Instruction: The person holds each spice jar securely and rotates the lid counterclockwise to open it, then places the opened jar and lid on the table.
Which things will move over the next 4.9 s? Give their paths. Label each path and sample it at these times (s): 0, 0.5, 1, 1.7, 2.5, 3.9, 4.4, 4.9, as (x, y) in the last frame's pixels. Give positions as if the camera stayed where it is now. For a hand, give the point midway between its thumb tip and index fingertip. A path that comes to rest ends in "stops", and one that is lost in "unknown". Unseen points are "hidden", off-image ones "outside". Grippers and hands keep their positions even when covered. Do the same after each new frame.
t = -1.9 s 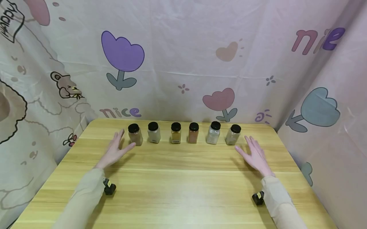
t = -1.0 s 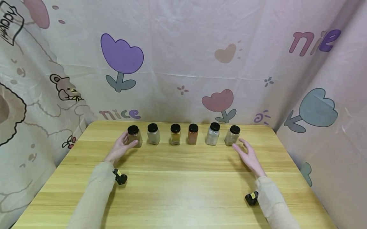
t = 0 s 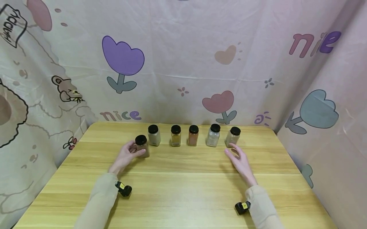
brown spice jar: (143, 148) (154, 153) (169, 157) (185, 166) stops
black jar lid: (141, 140) (152, 145) (168, 149) (186, 158) stops
left hand: (139, 147) (150, 152) (165, 157) (183, 166) (186, 168) stops
right hand: (225, 148) (214, 151) (201, 156) (186, 159) stops

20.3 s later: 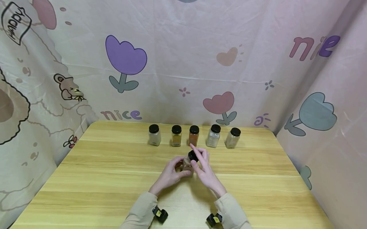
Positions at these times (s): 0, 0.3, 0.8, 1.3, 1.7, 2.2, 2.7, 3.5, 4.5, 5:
brown spice jar: (188, 167) (187, 167) (184, 164) (174, 161) (160, 156) (145, 150) (137, 142) (131, 134) stops
black jar lid: (193, 156) (196, 155) (198, 154) (191, 158) (181, 161) (163, 166) (149, 162) (135, 157) (128, 154) (128, 155)
left hand: (187, 168) (187, 167) (182, 165) (170, 160) (155, 156) (139, 149) (130, 142) (124, 134) (122, 131) (109, 131)
right hand: (187, 153) (189, 154) (191, 154) (185, 156) (177, 160) (159, 168) (143, 163) (130, 155) (129, 152) (145, 156)

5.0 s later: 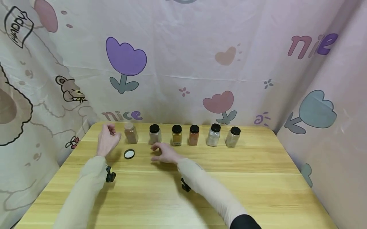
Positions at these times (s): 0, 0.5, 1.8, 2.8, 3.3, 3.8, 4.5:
gray spice jar with black lid: (155, 135) (155, 135) (155, 135) (159, 142) (165, 147) (174, 153) (183, 160)
left hand: (110, 131) (135, 131) (150, 133) (154, 142) (160, 147) (170, 154) (180, 161)
right hand: (146, 155) (165, 154) (177, 156) (183, 157) (185, 158) (185, 159) (183, 156)

